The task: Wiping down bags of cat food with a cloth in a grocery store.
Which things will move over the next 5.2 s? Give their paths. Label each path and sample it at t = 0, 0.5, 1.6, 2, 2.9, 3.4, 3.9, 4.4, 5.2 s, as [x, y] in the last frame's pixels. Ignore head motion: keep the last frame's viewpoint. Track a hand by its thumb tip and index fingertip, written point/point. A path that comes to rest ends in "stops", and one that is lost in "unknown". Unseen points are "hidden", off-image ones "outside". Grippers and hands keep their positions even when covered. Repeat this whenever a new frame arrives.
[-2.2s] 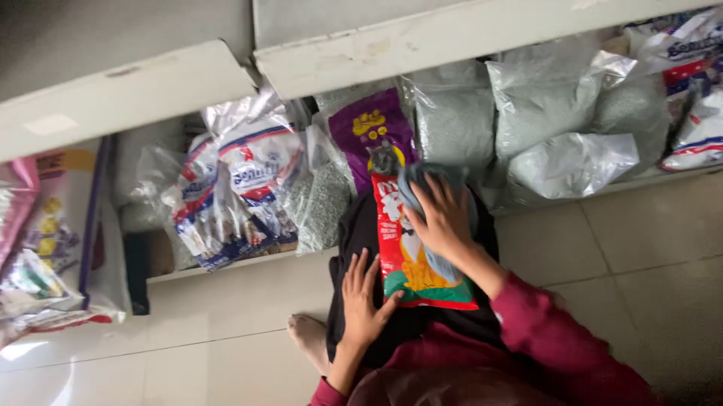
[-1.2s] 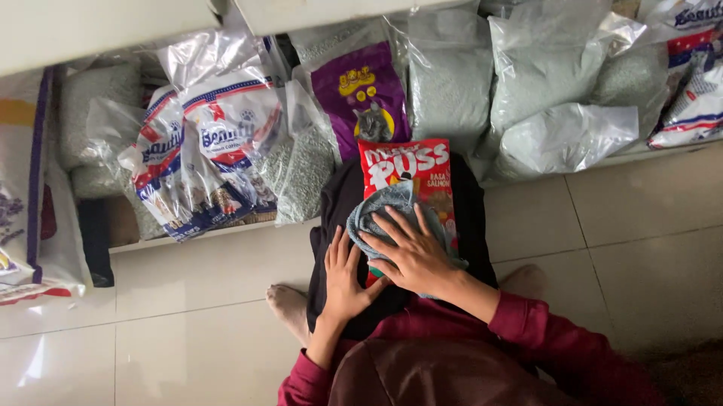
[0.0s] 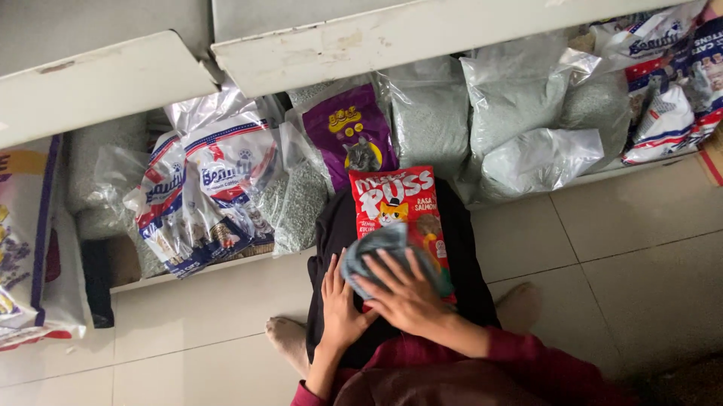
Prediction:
blue-grey cloth: [384, 262] [412, 202] [392, 252] [386, 244] [405, 271] [368, 238] [418, 199] [416, 248] [382, 232]
left hand: [380, 304]/[358, 259] [388, 307]/[359, 261] [387, 301]/[338, 251] [387, 306]/[338, 255] [385, 304]/[360, 256] [377, 308]/[359, 264] [387, 307]/[360, 261] stops
right hand: [369, 306]/[356, 277] [388, 185]/[396, 172] [372, 281]/[370, 251] [358, 262]/[361, 236] [384, 309]/[380, 280] [343, 257]/[345, 230] [393, 187]/[401, 171] [394, 262]/[398, 233] [357, 247]/[359, 221]

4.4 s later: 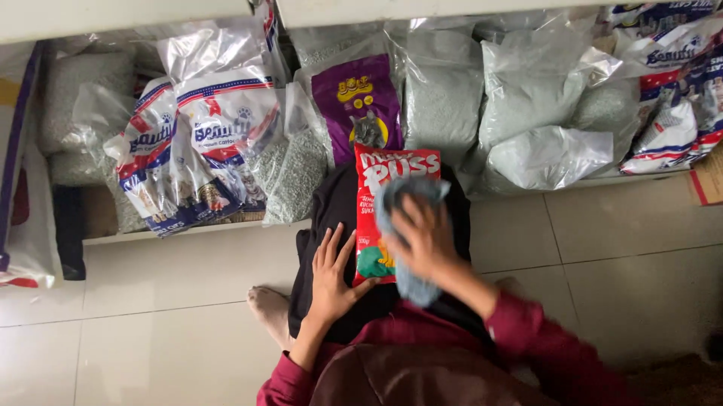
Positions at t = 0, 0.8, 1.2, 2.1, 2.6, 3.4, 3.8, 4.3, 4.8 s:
blue-grey cloth: [411, 229] [378, 209] [377, 240] [400, 245] [414, 195] [404, 217] [420, 198] [386, 240] [406, 185]
right hand: [388, 241]/[394, 212] [351, 222]/[355, 196] [352, 261]/[360, 233] [372, 284]/[376, 249] [390, 190]/[402, 169] [379, 218]/[387, 193] [400, 191]/[410, 167] [360, 287]/[362, 255] [376, 179]/[390, 159]

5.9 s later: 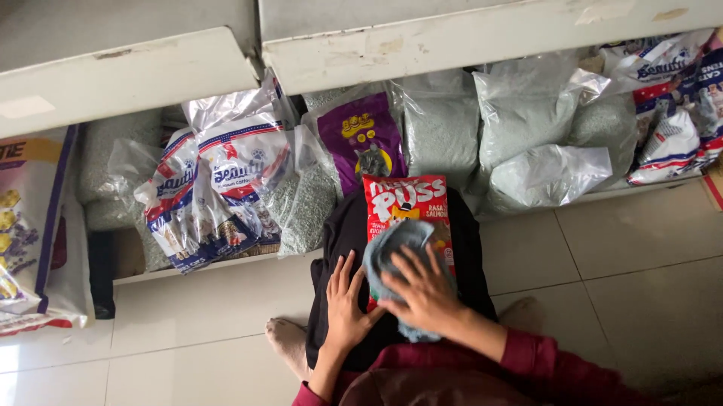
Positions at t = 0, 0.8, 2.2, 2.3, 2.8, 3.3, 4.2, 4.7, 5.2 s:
blue-grey cloth: [404, 268] [395, 259] [396, 249] [398, 251] [399, 238] [414, 236] [410, 260] [418, 208] [380, 202]
right hand: [382, 301]/[385, 272] [376, 293]/[378, 265] [374, 274]/[377, 246] [375, 275]/[374, 244] [376, 252]/[379, 225] [387, 245]/[397, 220] [386, 281]/[394, 255] [392, 209]/[404, 187] [357, 209]/[364, 190]

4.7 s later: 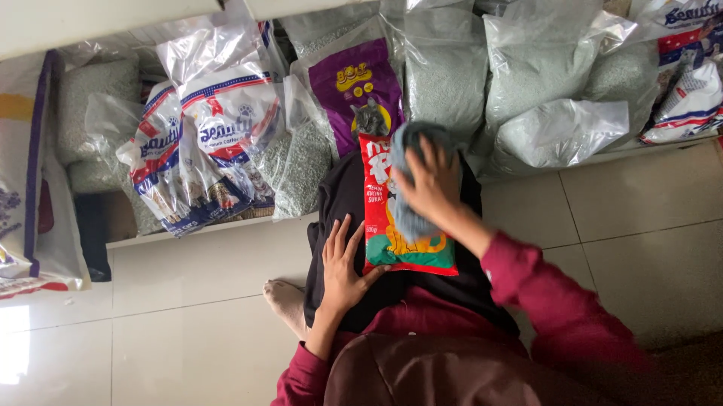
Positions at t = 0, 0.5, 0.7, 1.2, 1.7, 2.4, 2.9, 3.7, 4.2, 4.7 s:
blue-grey cloth: [423, 173] [381, 165] [383, 191] [431, 170] [414, 216] [389, 216] [386, 219] [388, 229] [391, 193] [427, 182]
left hand: [387, 267]/[362, 223] [384, 268]/[361, 224] [381, 269]/[362, 224] [385, 267]/[360, 224] [384, 269]/[363, 225] [382, 269]/[361, 226] [378, 274]/[360, 230] [377, 272]/[361, 229] [381, 272]/[362, 227] [383, 270]/[360, 260]
right hand: [394, 173]/[408, 150] [356, 173]/[365, 151] [357, 203]/[364, 179] [407, 161]/[419, 140] [387, 232]/[396, 200] [369, 241]/[372, 211] [360, 237]/[365, 206] [366, 253]/[370, 221] [362, 205]/[371, 176] [402, 179]/[414, 157]

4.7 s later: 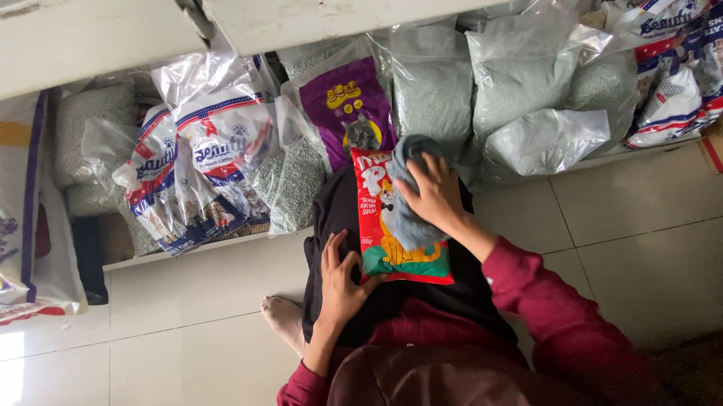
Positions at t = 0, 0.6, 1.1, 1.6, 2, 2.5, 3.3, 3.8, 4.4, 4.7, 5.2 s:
red cat food bag: [401, 217] [401, 178] [396, 210] [397, 215] [403, 212] [402, 212] [405, 214] [403, 212] [405, 211] stops
blue-grey cloth: [420, 188] [452, 163] [419, 225] [405, 176] [410, 198] [408, 233] [414, 240] [394, 181] [383, 168] [407, 242] [416, 188]
left hand: [381, 277]/[358, 268] [442, 247]/[461, 236] [395, 259]/[377, 222] [410, 281]/[362, 223] [409, 286]/[360, 227] [396, 283]/[357, 228] [393, 281]/[359, 225] [408, 282]/[355, 226] [412, 278]/[353, 227] [384, 271]/[358, 227] [409, 283]/[358, 231]
right hand: [395, 187]/[406, 164] [471, 151]/[455, 140] [393, 252]/[401, 228] [383, 180]/[396, 158] [384, 212]/[395, 183] [384, 263]/[395, 238] [388, 285]/[396, 254] [364, 207]/[376, 179] [351, 184]/[360, 164] [385, 275]/[392, 249] [392, 194]/[405, 171]

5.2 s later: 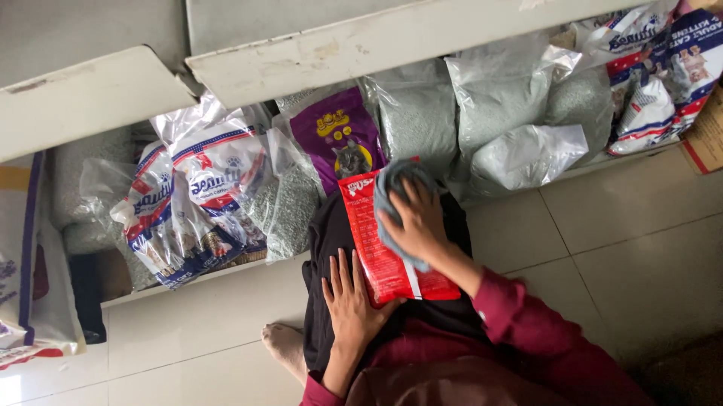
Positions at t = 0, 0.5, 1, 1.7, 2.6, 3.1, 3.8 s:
red cat food bag: [398, 233] [399, 232] [395, 230] [398, 229] [400, 229] [385, 238] [384, 244]
blue-grey cloth: [404, 205] [409, 230] [415, 247] [381, 215] [370, 176] [369, 171] [370, 154]
left hand: [404, 300]/[350, 252] [404, 297]/[353, 251] [402, 297]/[350, 251] [392, 299]/[348, 250] [385, 298]/[354, 253] [357, 290]/[347, 253] [426, 306]/[434, 258]
right hand: [381, 213]/[392, 190] [388, 247]/[392, 219] [395, 264]/[403, 237] [365, 234]/[364, 211] [352, 193]/[349, 166] [379, 222]/[373, 193] [442, 204]/[401, 222]

